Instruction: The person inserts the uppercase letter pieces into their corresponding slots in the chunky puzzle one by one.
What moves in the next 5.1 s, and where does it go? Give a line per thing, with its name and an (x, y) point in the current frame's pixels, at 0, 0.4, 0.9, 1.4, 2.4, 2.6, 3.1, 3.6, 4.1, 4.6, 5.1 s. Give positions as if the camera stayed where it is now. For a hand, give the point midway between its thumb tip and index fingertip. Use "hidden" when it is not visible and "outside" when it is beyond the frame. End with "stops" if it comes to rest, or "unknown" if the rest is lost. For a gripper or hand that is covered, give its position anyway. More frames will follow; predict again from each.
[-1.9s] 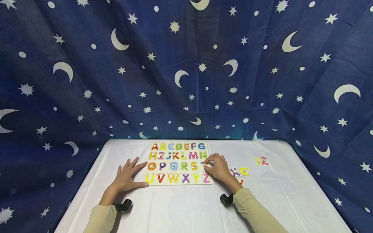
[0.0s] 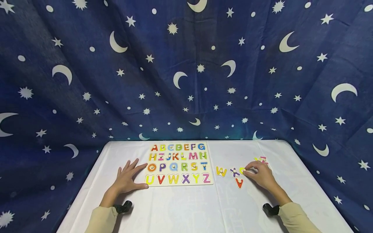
yellow letter U piece: (242, 171) (242, 171) (242, 170) (231, 160) (179, 163) (171, 166) (156, 172) (150, 179) stops
right hand: (246, 172) (247, 172) (246, 171) (233, 161) (179, 163) (171, 165) (157, 173) (150, 178) stops

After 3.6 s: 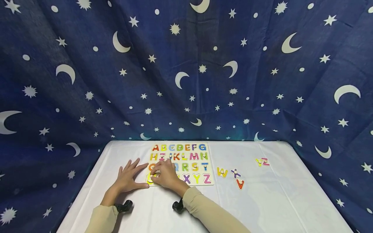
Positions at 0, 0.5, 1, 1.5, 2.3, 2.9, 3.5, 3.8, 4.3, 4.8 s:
red letter V piece: (241, 184) (241, 184) (241, 184) (241, 184) (241, 184) (241, 184) (240, 184) (240, 184) (197, 174) (164, 177)
right hand: (151, 178) (150, 181) (150, 181) (150, 180) (183, 171) (235, 179) (242, 185) (241, 183) (198, 175) (165, 177)

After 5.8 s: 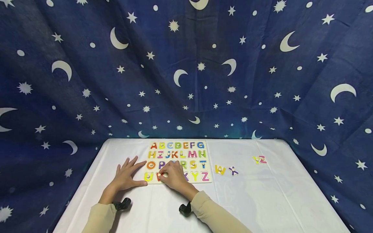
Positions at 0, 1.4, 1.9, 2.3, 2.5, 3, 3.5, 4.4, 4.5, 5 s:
yellow-orange letter W piece: (220, 170) (219, 169) (219, 169) (213, 166) (203, 166) (177, 174) (172, 176) stops
right hand: (159, 177) (222, 172) (221, 172) (214, 168) (204, 168) (177, 176) (173, 178) (172, 178) (173, 178) (202, 168)

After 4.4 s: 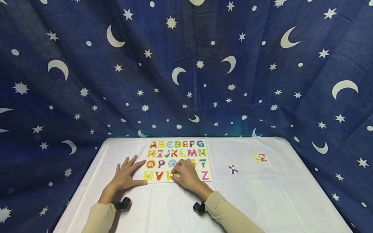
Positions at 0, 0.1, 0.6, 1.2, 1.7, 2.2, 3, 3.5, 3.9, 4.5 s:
purple letter X piece: (234, 169) (234, 169) (234, 169) (233, 168) (233, 169) (228, 169) (192, 172) (184, 175) stops
right hand: (172, 177) (172, 177) (201, 167) (232, 169) (234, 170) (230, 169) (193, 173) (185, 176) (185, 176) (214, 161)

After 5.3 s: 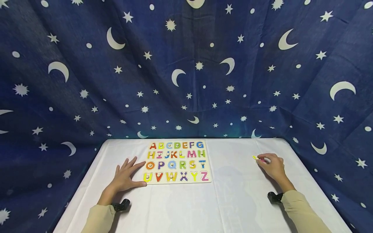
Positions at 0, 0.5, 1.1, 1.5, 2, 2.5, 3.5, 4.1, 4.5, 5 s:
yellow letter Y piece: (256, 158) (255, 158) (254, 158) (243, 153) (223, 156) (202, 166) (194, 175) stops
right hand: (260, 160) (260, 159) (258, 159) (246, 154) (225, 157) (204, 168) (196, 178) (195, 178) (195, 177) (205, 166)

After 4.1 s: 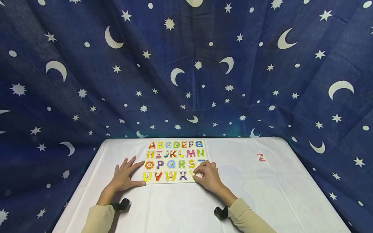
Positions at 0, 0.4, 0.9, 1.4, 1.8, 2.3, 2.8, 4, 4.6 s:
pink letter Z piece: (261, 158) (261, 158) (261, 158) (261, 157) (261, 157) (261, 157) (261, 157) (204, 174) (204, 175)
right hand: (195, 177) (194, 177) (205, 166) (243, 156) (262, 158) (263, 159) (264, 158) (205, 175) (204, 177)

